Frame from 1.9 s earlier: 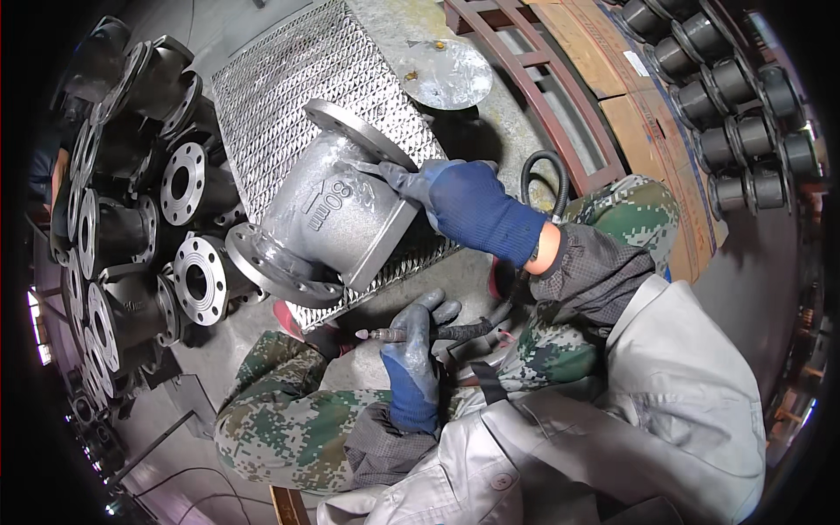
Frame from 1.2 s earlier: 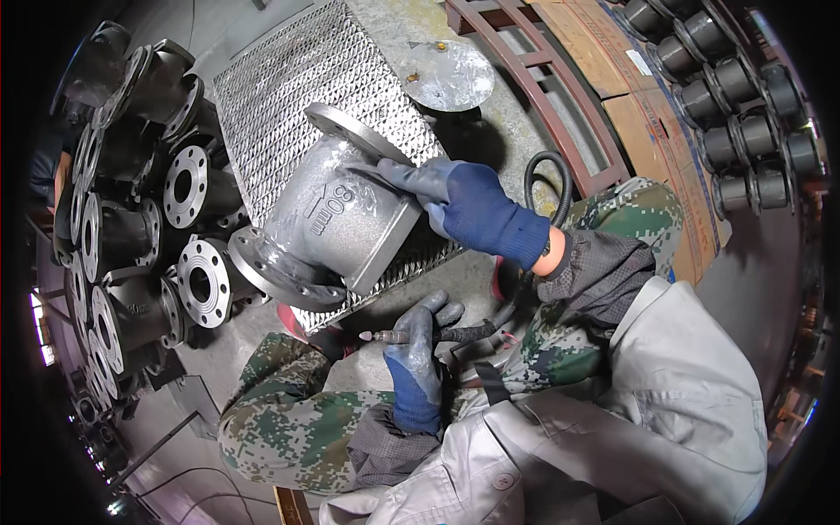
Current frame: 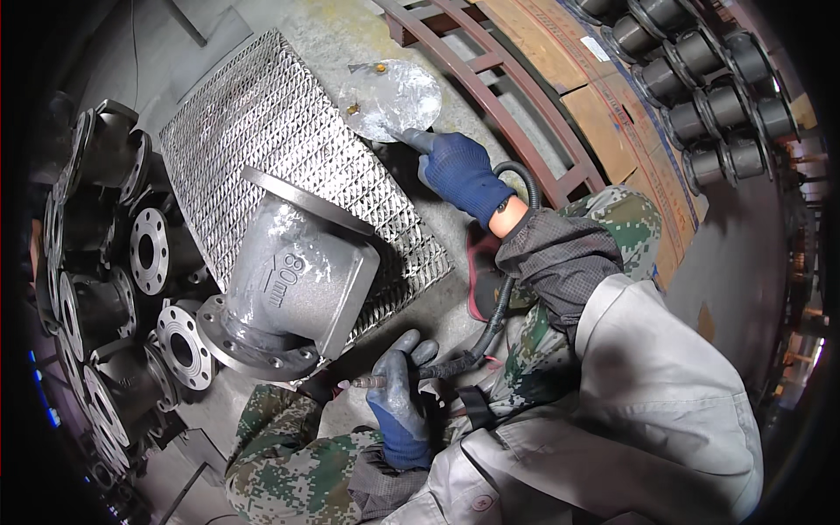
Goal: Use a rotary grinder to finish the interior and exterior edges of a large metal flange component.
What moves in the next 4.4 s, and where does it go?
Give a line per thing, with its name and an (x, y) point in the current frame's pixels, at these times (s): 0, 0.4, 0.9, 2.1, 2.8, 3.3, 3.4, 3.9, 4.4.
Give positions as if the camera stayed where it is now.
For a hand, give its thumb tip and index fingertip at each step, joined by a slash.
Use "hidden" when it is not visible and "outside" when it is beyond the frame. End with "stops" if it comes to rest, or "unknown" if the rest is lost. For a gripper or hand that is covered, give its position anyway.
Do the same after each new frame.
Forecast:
rotary grinder with black hose: (391, 379) (392, 378) (394, 375) (396, 373) (394, 374) (395, 375) (394, 375) (398, 369) (402, 360)
flat metal scraper blade: (413, 146) (411, 144) (370, 244) (348, 236) (350, 235) stops
left hand: (391, 357)/(408, 339) (391, 357)/(408, 338) (402, 366)/(408, 341) (401, 365)/(407, 341) (398, 368)/(406, 342) (402, 370)/(407, 343) (400, 368)/(407, 342) (391, 365)/(406, 341) (386, 356)/(413, 341)
right hand: (428, 158)/(406, 139) (420, 155)/(398, 141) (404, 254)/(361, 240) (377, 243)/(332, 222) (385, 243)/(342, 231) (388, 246)/(338, 228) (376, 244)/(338, 228) (378, 252)/(333, 227) (372, 247)/(331, 225)

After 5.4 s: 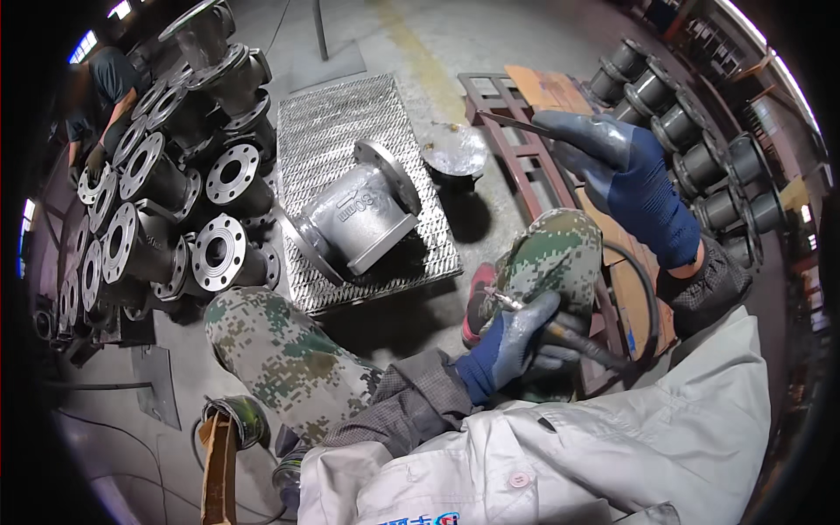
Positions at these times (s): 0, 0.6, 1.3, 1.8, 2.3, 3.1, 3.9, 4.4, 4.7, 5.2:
gray flanged valve body: (352, 214) (352, 214) (352, 214) (352, 214) (363, 214) (343, 237) (365, 228) (354, 196) (341, 206) (344, 210)
rotary grinder with black hose: (538, 320) (451, 345) stops
flat metal scraper blade: (545, 131) (484, 154) (467, 150) (444, 178) (432, 171) (417, 204) (455, 232) (443, 206) (442, 202) (445, 197)
left hand: (547, 292)/(570, 319) (379, 208)/(342, 174) (377, 192)/(383, 179) (375, 230)/(381, 224) (264, 233)/(289, 233) (301, 246)/(304, 211) (339, 202)/(336, 171) (317, 159)/(324, 123) (273, 157)/(288, 158) (294, 162)/(295, 169)
right hand: (561, 151)/(543, 116) (477, 146)/(462, 146) (464, 147)/(448, 151) (436, 162)/(424, 166) (426, 168)/(417, 166) (415, 203)/(403, 201) (444, 206)/(434, 205) (433, 171)/(420, 173) stops

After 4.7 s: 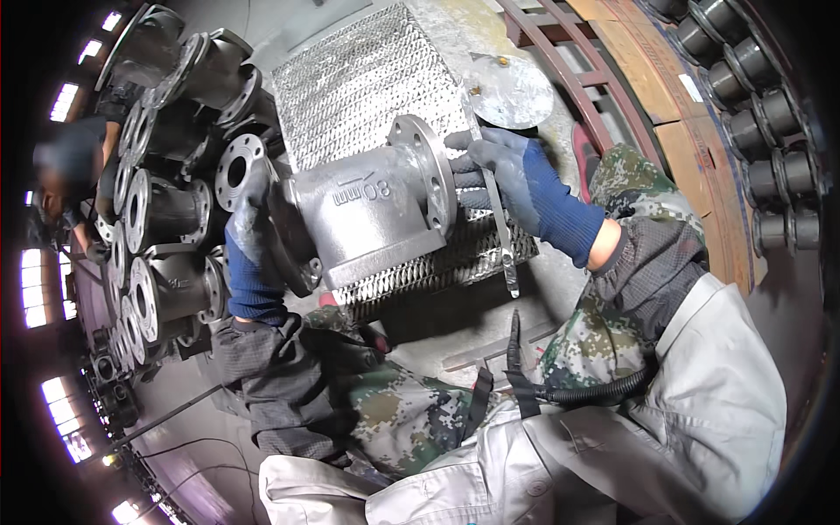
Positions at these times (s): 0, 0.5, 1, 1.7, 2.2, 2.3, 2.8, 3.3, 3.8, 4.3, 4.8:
gray flanged valve body: (357, 210) (362, 208) (418, 213) (420, 250) (417, 251) (419, 252) (407, 265) (375, 301) (446, 268) (453, 230) (448, 256)
flat metal scraper blade: (492, 188) (495, 176) (540, 119) (485, 157) (480, 153) (481, 154) (480, 203) (498, 212) (520, 172) (522, 163) (515, 179)
left hand: (247, 186)/(273, 166) (274, 187)/(285, 179) (438, 262)/(416, 161) (374, 328)/(322, 253) (294, 272)/(317, 253) (302, 272)/(327, 257) (320, 285)/(316, 249) (281, 274)/(312, 270) (381, 250)/(365, 215) (405, 172)/(397, 160) (446, 262)/(439, 208)
right hand: (472, 148)/(449, 146) (478, 144)/(455, 141) (514, 99)/(496, 101) (464, 162)/(460, 170) (468, 164)/(464, 172) (470, 166)/(464, 170) (470, 223)/(461, 209) (490, 226)/(479, 236) (506, 184)/(494, 184) (509, 186)/(494, 187) (516, 207)/(501, 198)

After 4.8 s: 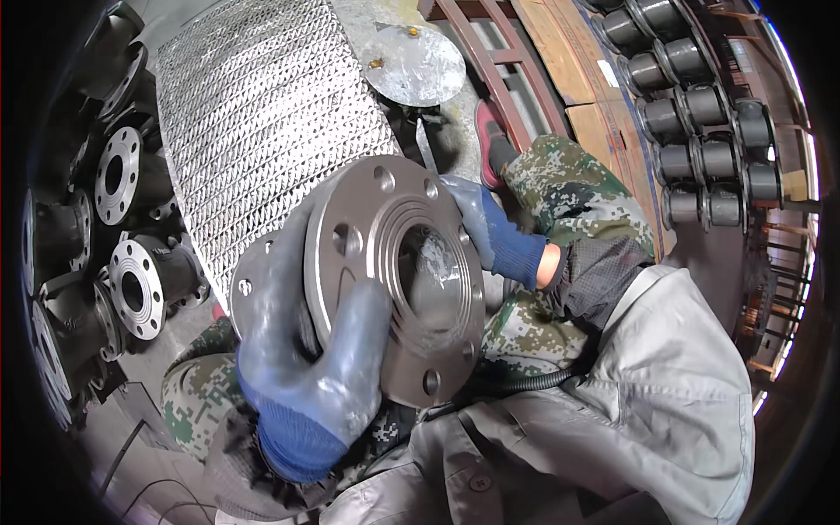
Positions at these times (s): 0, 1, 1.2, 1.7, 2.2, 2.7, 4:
gray flanged valve body: (374, 276) (331, 289) (281, 315) (245, 301) stops
rotary grinder with black hose: (440, 347) (440, 347) (440, 347) (440, 347) (443, 355) (444, 315) (451, 282)
flat metal scraper blade: (430, 164) (419, 211) (375, 225) (437, 158) (493, 154) (501, 162) (469, 215)
left hand: (378, 289)/(371, 226) (223, 284)/(209, 240) (186, 325)/(172, 290) (348, 392)/(338, 373) (453, 321)/(443, 315) (450, 318)/(455, 311) (492, 308)/(445, 268)
right hand: (433, 196)/(414, 185) (396, 219)/(371, 195) (363, 240)/(335, 232) (415, 147)/(371, 158) (482, 143)/(435, 143) (477, 154)/(453, 176) (437, 263)/(427, 254)

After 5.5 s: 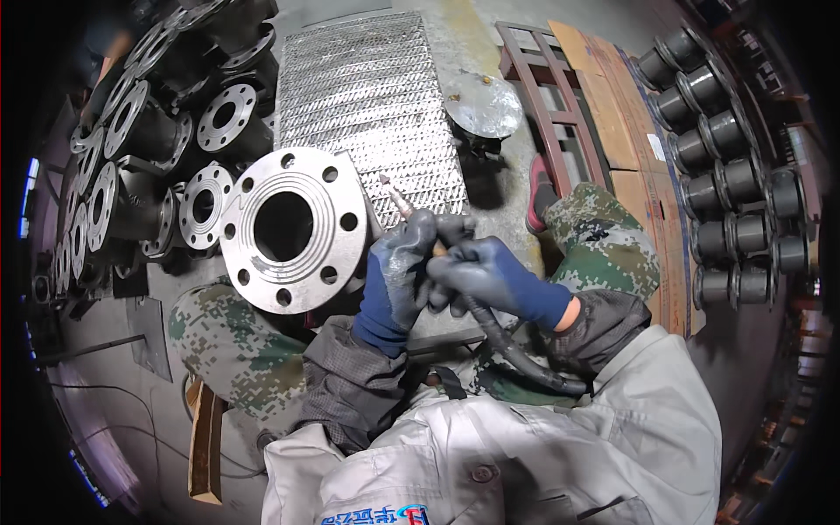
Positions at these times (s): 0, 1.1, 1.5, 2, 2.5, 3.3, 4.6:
gray flanged valve body: (297, 231) (309, 232) (378, 223) (406, 217) (410, 220) (396, 234) (396, 228)
rotary grinder with black hose: (427, 236) (472, 145) (525, 161) (467, 172) (479, 213) (460, 217) (493, 195)
flat metal scraper blade: hidden (557, 169) (639, 163) (555, 129) (553, 149) (522, 153) (578, 131)
left hand: (415, 217)/(456, 226) (226, 204)/(235, 203) (326, 177)/(328, 174) (396, 158)/(380, 155) (393, 171)/(382, 159) (363, 191)/(352, 171) (394, 174)/(390, 156)
right hand: (433, 269)/(438, 287) (533, 134)/(497, 128) (624, 155)/(572, 143) (498, 156)/(487, 161) (510, 189)/(495, 203) (490, 196)/(471, 209) (535, 160)/(517, 179)

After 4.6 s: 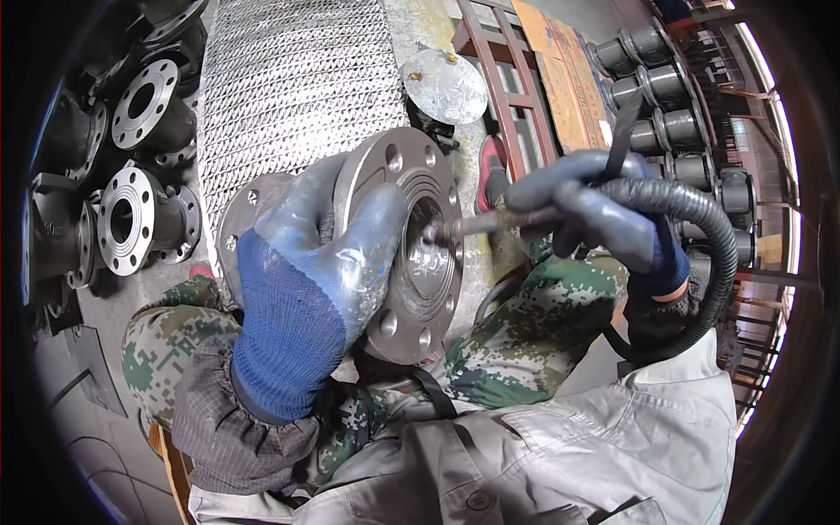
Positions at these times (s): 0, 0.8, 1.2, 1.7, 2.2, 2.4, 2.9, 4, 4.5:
gray flanged valve body: (367, 247) (384, 239) (386, 216) (383, 207) (341, 162) (333, 152) (336, 141) (208, 200) (217, 218)
rotary grinder with black hose: (505, 220) (485, 240) (486, 210) (523, 184) (534, 93) (482, 70) (444, 64) (252, 59) (260, 118)
flat metal scraper blade: (614, 164) (578, 187) (576, 143) (618, 125) (648, 96) (587, 37) (512, 13) (238, 5) (232, 79)
left hand: (390, 197)/(373, 165) (401, 170)/(374, 151) (386, 128)/(361, 124) (396, 117)/(380, 119) (320, 85)/(340, 54) (309, 71)/(327, 46) (306, 71)/(325, 46) (127, 145)/(163, 138) (123, 176)/(162, 150)
right hand: (563, 188)/(532, 202) (537, 212)/(508, 213) (523, 167)/(499, 183) (575, 143)/(540, 169) (607, 67)/(556, 78) (539, 37)/(494, 53) (468, 32)/(443, 51) (235, 33)/(239, 20) (228, 98)/(224, 64)

